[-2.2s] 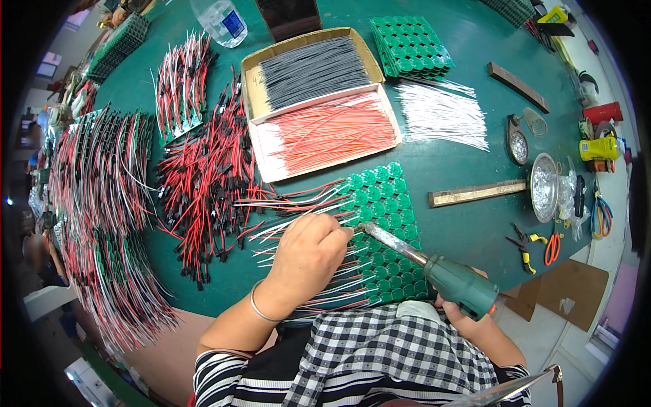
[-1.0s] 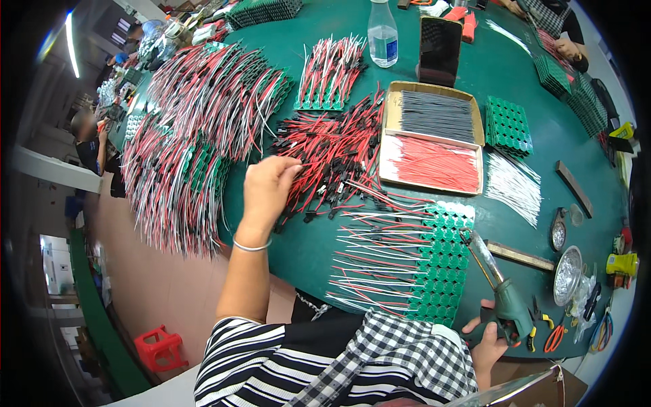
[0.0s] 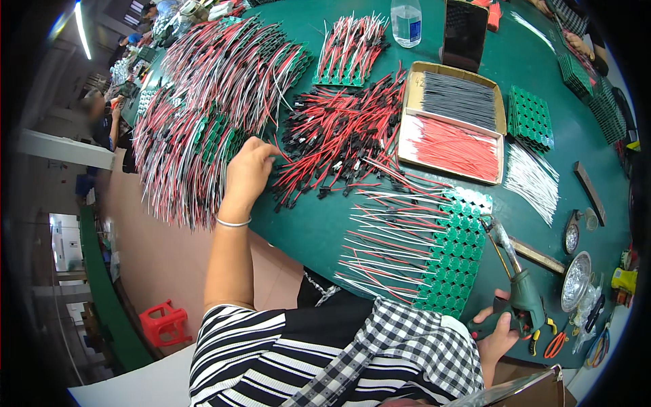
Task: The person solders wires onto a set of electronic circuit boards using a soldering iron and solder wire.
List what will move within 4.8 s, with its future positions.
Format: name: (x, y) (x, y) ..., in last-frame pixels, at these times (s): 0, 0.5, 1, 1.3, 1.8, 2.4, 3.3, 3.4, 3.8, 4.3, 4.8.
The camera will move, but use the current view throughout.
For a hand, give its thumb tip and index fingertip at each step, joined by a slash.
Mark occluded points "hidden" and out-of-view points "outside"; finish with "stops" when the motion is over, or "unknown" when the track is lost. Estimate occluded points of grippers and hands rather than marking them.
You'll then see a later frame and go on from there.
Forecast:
green soldering gun: (523, 287) (518, 293) (512, 301) (499, 322) (489, 314) (482, 314) (487, 318) (484, 320) (481, 311) (485, 316) (485, 326)
red and black connector wire: (284, 158) (282, 161) (341, 179) (388, 194) hidden hidden hidden hidden hidden hidden hidden
left hand: (273, 159)/(273, 150) (274, 161)/(270, 156) (399, 189)/(413, 187) (424, 240)/(433, 234) (426, 241)/(437, 235) (422, 239)/(436, 235) (423, 240)/(435, 237) (423, 241)/(435, 238) (424, 236)/(432, 232) (420, 232)/(429, 229) (416, 250)/(430, 247)
right hand: (507, 312)/(512, 292) (501, 315)/(509, 292) (495, 324)/(506, 297) (483, 341)/(489, 315) (472, 331)/(474, 317) (467, 327)/(467, 321) (468, 333)/(469, 323) (464, 336)/(467, 325) (463, 332)/(471, 313) (465, 332)/(467, 320) (463, 345)/(470, 325)

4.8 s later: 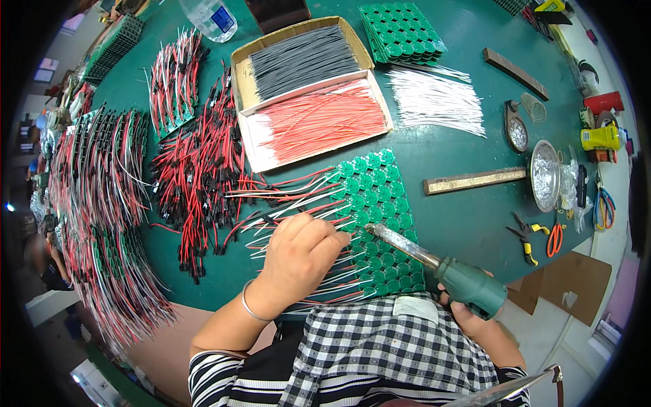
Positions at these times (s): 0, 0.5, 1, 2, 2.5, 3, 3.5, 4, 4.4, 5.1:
green soldering gun: (458, 277) (448, 276) (445, 278) (448, 278) (469, 269) (455, 291) (448, 295) (446, 292) stops
left hand: (336, 246)/(345, 239) (335, 244)/(343, 239) (335, 245)/(341, 238) (342, 243)/(347, 237) (343, 240)/(346, 235) (330, 239)/(339, 233) (342, 259)/(352, 250) (346, 256)/(354, 248) (347, 255)/(354, 247) (344, 249)/(351, 246)
right hand: (441, 308)/(442, 282) (435, 305)/(440, 279) (437, 303)/(439, 286) (439, 304)/(436, 291) (450, 300)/(447, 277) (437, 316)/(437, 291) (431, 315)/(432, 300) stops

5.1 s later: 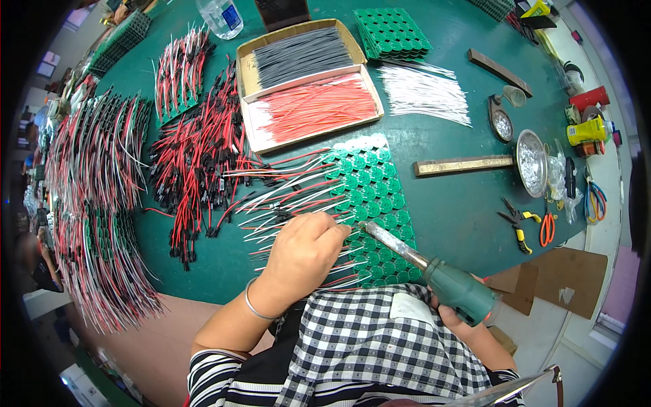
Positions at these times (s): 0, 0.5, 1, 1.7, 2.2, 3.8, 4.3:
green soldering gun: (446, 280) (440, 278) (488, 261) (495, 242) (501, 260) hidden (476, 259)
red and black connector wire: hidden hidden hidden (195, 208) (164, 194) (347, 263) (363, 271)
left hand: (338, 237)/(344, 232) (338, 237)/(345, 230) (339, 239)/(344, 231) (191, 207)/(183, 211) (162, 196)/(158, 188) (323, 263)/(341, 249) (346, 277)/(360, 267)
right hand: (431, 307)/(430, 291) (429, 304)/(430, 285) (465, 296)/(467, 260) (478, 275)/(485, 243) (480, 286)/(484, 258) unknown

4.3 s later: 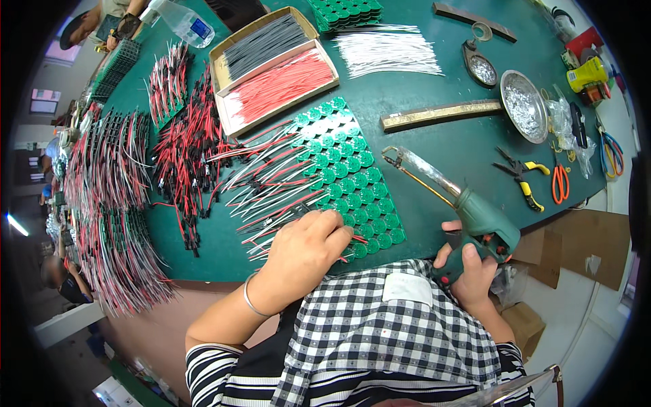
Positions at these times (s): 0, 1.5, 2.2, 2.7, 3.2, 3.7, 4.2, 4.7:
green soldering gun: (476, 212) (449, 259) (437, 259) (468, 242) (459, 247) (456, 247) (448, 251) (448, 248)
red and black connector wire: (351, 237) (336, 219) (336, 220) (336, 221) (324, 222) (319, 221) (307, 216) (295, 211)
left hand: (335, 245)/(347, 233) (324, 230)/(329, 217) (320, 230)/(326, 218) (318, 231)/(326, 218) (311, 233)/(315, 222) (301, 231)/(306, 224) (312, 235)/(319, 220) (278, 225)/(283, 212)
right hand: (468, 244)/(466, 214) (437, 287)/(433, 266) (430, 285)/(427, 264) (450, 277)/(448, 260) (440, 280)/(438, 262) stops

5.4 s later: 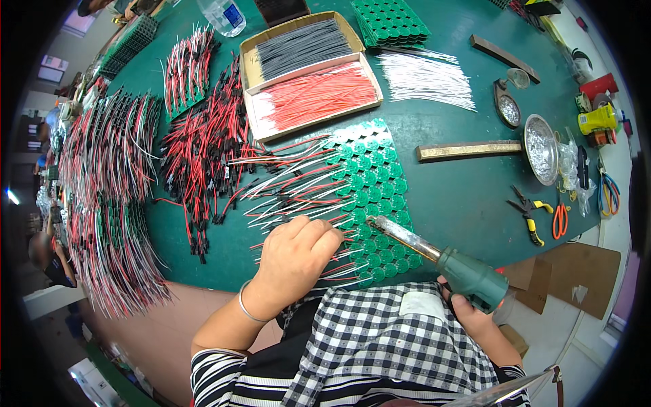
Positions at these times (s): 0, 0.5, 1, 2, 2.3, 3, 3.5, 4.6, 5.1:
green soldering gun: (460, 269) (449, 274) (443, 273) (471, 265) (558, 234) (502, 271) (455, 288) stops
left hand: (331, 246)/(335, 240) (330, 251)/(343, 235) (331, 251)/(343, 234) (331, 250)/(340, 236) (325, 251)/(342, 237) (337, 252)/(351, 242) stops
right hand: (444, 299)/(445, 278) (438, 301)/(438, 282) (437, 299)/(439, 277) (447, 299)/(452, 272) (542, 263)/(546, 233) (475, 274)/(474, 261) (435, 308)/(439, 290) (437, 305)/(444, 282) (440, 311)/(442, 288)

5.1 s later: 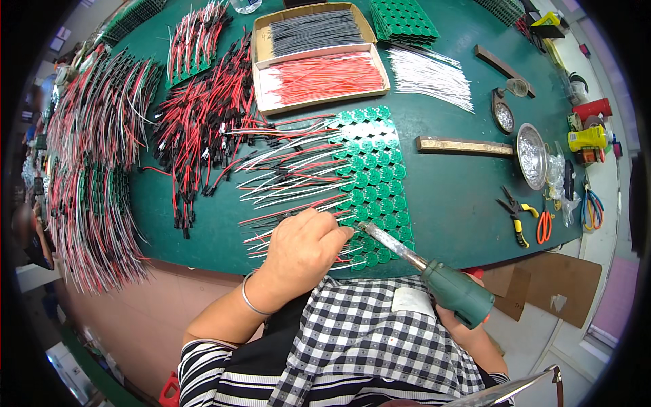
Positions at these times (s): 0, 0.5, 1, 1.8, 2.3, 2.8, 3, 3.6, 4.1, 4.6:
green soldering gun: (445, 282) (463, 276) (447, 276) (473, 270) (467, 277) (450, 291) (446, 291) (442, 290) (452, 291) (442, 290)
left hand: (335, 241)/(348, 233) (336, 243)/(347, 233) (333, 240)/(346, 231) (334, 241)/(344, 231) (326, 245)/(332, 236) (341, 253)/(348, 249) (341, 253)/(347, 250) (344, 253)/(349, 250) (343, 252)/(351, 248) (339, 251)/(346, 246)
right hand: (431, 307)/(435, 284) (436, 303)/(439, 288) (431, 305)/(437, 282) (445, 293)/(449, 278) (451, 302)/(449, 278) (434, 316)/(436, 297) (432, 317)/(436, 299) (431, 313)/(437, 294) (436, 317)/(440, 297) (429, 316)/(435, 296)

